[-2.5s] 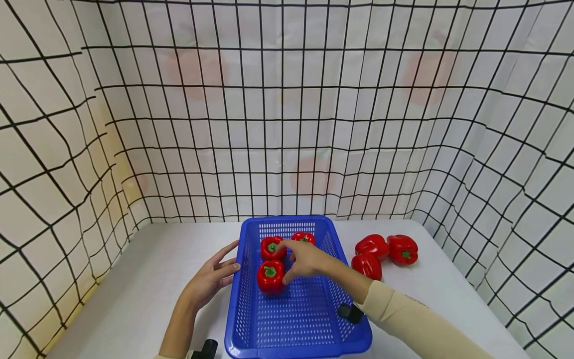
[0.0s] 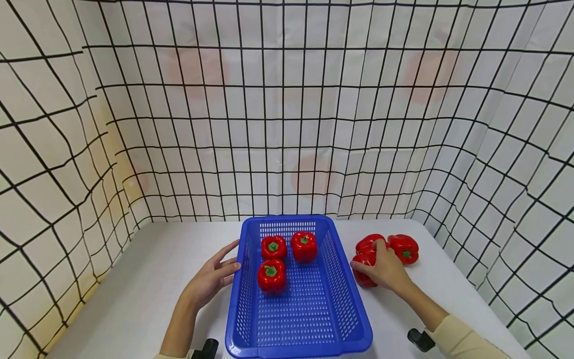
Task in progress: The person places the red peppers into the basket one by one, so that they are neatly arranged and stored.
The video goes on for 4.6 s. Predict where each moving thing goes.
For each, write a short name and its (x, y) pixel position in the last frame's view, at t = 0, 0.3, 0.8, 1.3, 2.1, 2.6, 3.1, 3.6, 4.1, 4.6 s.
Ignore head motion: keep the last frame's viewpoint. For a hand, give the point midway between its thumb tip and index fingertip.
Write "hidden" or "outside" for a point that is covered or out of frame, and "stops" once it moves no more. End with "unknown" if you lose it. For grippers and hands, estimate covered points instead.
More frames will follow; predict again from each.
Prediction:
red bell pepper: (364, 269) (364, 269) (364, 269) (366, 267) (369, 249) (357, 240) (333, 240) (319, 251) (314, 264) (313, 268)
right hand: (367, 255) (367, 256) (367, 258) (369, 260) (372, 246) (360, 238) (335, 238) (322, 251) (317, 263) (316, 268)

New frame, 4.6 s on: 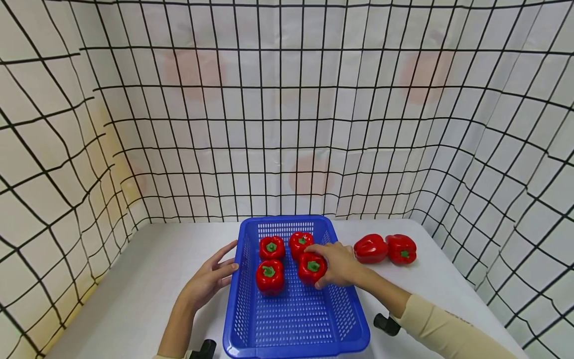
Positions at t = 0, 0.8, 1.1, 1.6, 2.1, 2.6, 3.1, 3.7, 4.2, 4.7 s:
right hand: (315, 268) (314, 273) (313, 274) (312, 273) (313, 272) (320, 254) (348, 232) (382, 228) (402, 233) (407, 242)

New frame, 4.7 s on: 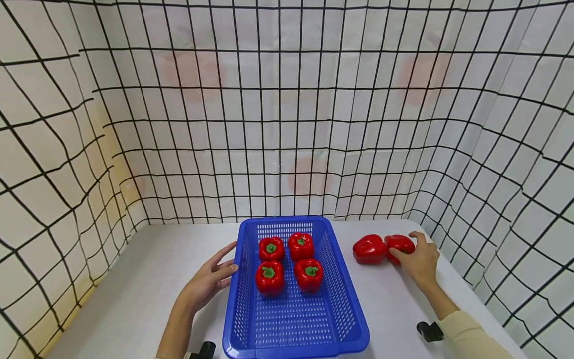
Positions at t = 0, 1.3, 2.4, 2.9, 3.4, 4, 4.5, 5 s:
red bell pepper: (400, 248) (403, 237) (356, 224) (335, 232) (304, 257) (280, 291) (274, 303) (272, 305)
right hand: (405, 242) (406, 234) (360, 220) (336, 228) (302, 252) (278, 287) (272, 301) (270, 304)

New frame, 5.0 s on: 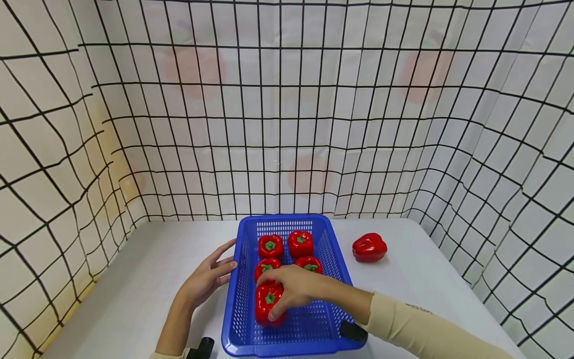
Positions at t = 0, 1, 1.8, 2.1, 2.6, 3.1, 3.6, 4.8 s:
right hand: (269, 302) (269, 302) (282, 281) (297, 265) (329, 235) (359, 230) (377, 231) (379, 236)

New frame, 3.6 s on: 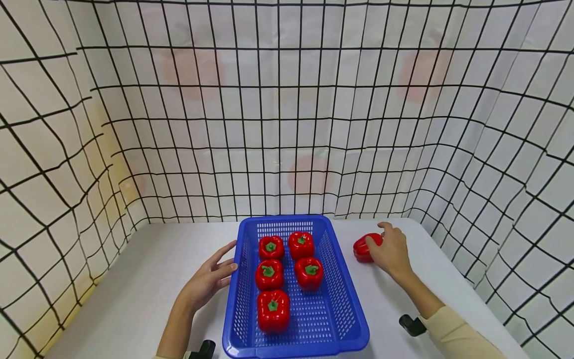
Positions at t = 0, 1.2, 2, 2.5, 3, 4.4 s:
red bell pepper: (369, 247) (369, 248) (366, 247) (365, 248) (365, 246) (336, 244)
right hand: (378, 231) (380, 236) (374, 239) (370, 243) (368, 240) (335, 236)

